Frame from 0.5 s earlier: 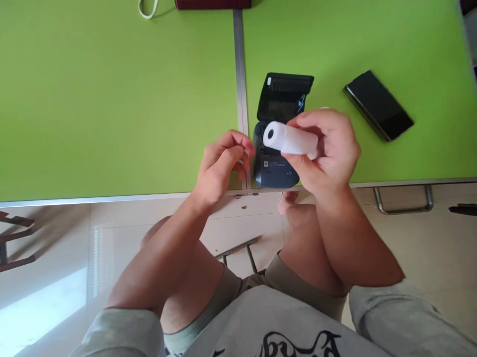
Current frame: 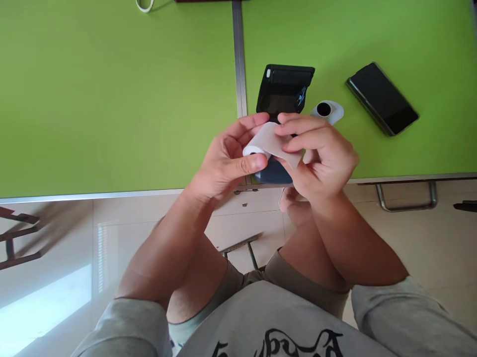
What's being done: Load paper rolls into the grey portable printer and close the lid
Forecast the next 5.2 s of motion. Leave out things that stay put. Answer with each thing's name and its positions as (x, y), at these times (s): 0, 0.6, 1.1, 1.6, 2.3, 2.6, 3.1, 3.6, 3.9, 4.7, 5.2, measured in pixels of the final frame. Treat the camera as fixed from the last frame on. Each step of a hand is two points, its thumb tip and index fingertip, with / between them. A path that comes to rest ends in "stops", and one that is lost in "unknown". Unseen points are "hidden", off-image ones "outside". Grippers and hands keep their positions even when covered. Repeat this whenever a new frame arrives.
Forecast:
grey portable printer with hinged lid: (277, 159) (277, 159) (277, 159) (277, 159) (279, 147) stops
thick white paper roll with small core: (268, 144) (260, 151) (273, 155) (299, 125) (277, 136) (277, 138) (280, 148) (282, 149) (282, 161) stops
left hand: (275, 162)/(270, 125) (262, 140)/(270, 128) (284, 178)/(277, 137) (264, 141)/(255, 123) (274, 156)/(262, 126) (271, 153)/(263, 124) (276, 162)/(261, 119) (273, 168)/(257, 114) (277, 166)/(260, 115) (283, 191)/(277, 132) (277, 194)/(258, 134)
right hand: (267, 159)/(276, 150) (257, 160)/(266, 173) (276, 167)/(274, 153) (298, 137)/(299, 126) (275, 130)/(280, 135) (279, 138)/(281, 144) (308, 126)/(310, 113) (316, 100)/(335, 69) (315, 123)/(321, 149) (280, 136)/(314, 145) (302, 129)/(314, 153)

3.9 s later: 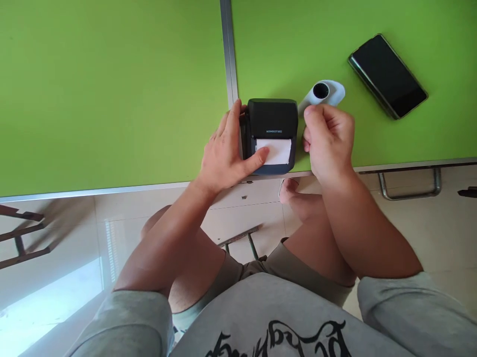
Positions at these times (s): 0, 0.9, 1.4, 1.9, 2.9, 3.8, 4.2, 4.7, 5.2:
thick white paper roll with small core: (273, 151) (274, 148) (274, 148) (274, 148) (274, 148) (415, 41) (383, 100) (360, 91) (360, 90)
thin white paper roll with wide black core: (320, 96) (320, 96) (320, 96) (320, 96) (320, 96) (320, 96) (320, 96) (320, 96) (329, 112)
left hand: (269, 156)/(250, 101) (277, 182)/(270, 120) (271, 186)/(250, 122) (273, 186)/(253, 124) (262, 168)/(246, 124) (264, 168)/(251, 128) stops
right hand: (308, 106)/(317, 136) (273, 124)/(309, 133) (294, 114)/(309, 141) (290, 121)/(307, 142) unknown

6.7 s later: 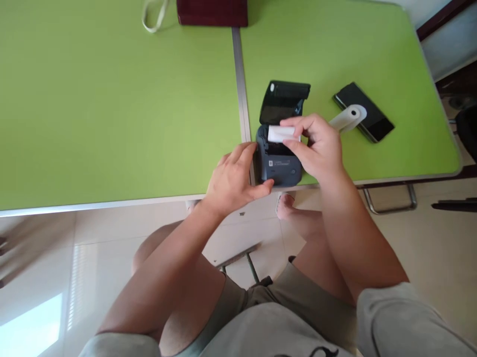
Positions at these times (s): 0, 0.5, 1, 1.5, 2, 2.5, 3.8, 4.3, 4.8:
thin white paper roll with wide black core: (283, 134) (282, 152) (283, 151) (285, 161) stops
left hand: (273, 182)/(259, 146) (272, 154)/(257, 123) (278, 169)/(258, 121) (283, 166)/(257, 119) (278, 148)/(273, 123) (285, 184)/(259, 137) (254, 147)/(254, 159) (276, 191)/(259, 140) (278, 190)/(259, 141)
right hand: (282, 139)/(292, 140) (284, 168)/(290, 165) unknown

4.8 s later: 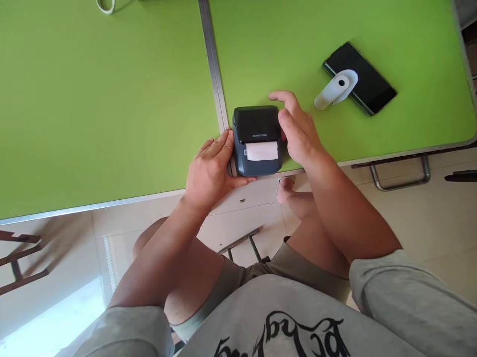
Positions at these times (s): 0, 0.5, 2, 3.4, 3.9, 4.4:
thick white paper roll with small core: (335, 89) (335, 89) hidden (338, 87) (335, 89) (317, 107)
thin white paper roll with wide black core: (262, 151) (262, 151) (317, 96) (290, 95) stops
right hand: (281, 108)/(264, 101) (260, 137)/(260, 103) (312, 87)/(304, 89) (322, 99)/(346, 57) (321, 101)/(344, 71) (308, 120)/(313, 103)

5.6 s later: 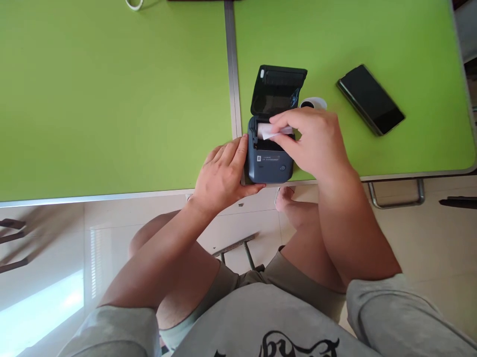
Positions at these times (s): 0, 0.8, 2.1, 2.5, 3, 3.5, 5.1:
thick white paper roll with small core: (273, 131) (271, 148) (272, 159) (272, 159) (272, 159) (272, 159) (354, 105)
left hand: (269, 186)/(247, 135) (262, 184)/(264, 153) (270, 187)/(253, 137) (270, 186)/(248, 135) (271, 186)/(252, 138) (271, 187)/(249, 134) (270, 188)/(248, 133)
right hand: (273, 135)/(269, 136) (291, 100)/(305, 64) (281, 131)/(304, 153) (290, 124)/(304, 154) (287, 130)/(303, 155) (292, 120)/(312, 133) (330, 107)/(335, 100)

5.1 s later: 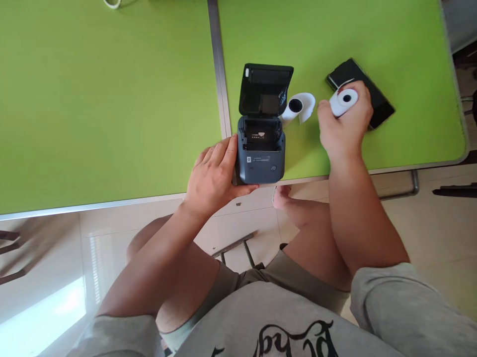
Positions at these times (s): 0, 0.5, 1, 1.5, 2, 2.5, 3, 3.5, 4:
thick white paper roll with small core: (343, 102) (328, 101) stops
thin white paper roll with wide black core: (295, 108) (295, 108) (296, 111) (309, 120) (265, 125) (267, 124) (262, 125) (262, 146) (265, 160)
left hand: (263, 189)/(239, 133) (264, 188)/(238, 136) (262, 187)/(238, 137) (262, 187)/(240, 136) (263, 189)/(238, 137) (263, 188)/(239, 137) (260, 188)/(239, 137) (255, 186)/(254, 149) (256, 184)/(255, 157)
right hand: (321, 105)/(325, 98) (313, 120)/(329, 81) (283, 121)/(295, 98) (297, 131)/(304, 112) (263, 136)/(262, 108) (273, 123)/(273, 125) (264, 125)/(268, 129) (273, 145)/(271, 154) (304, 105)/(302, 91)

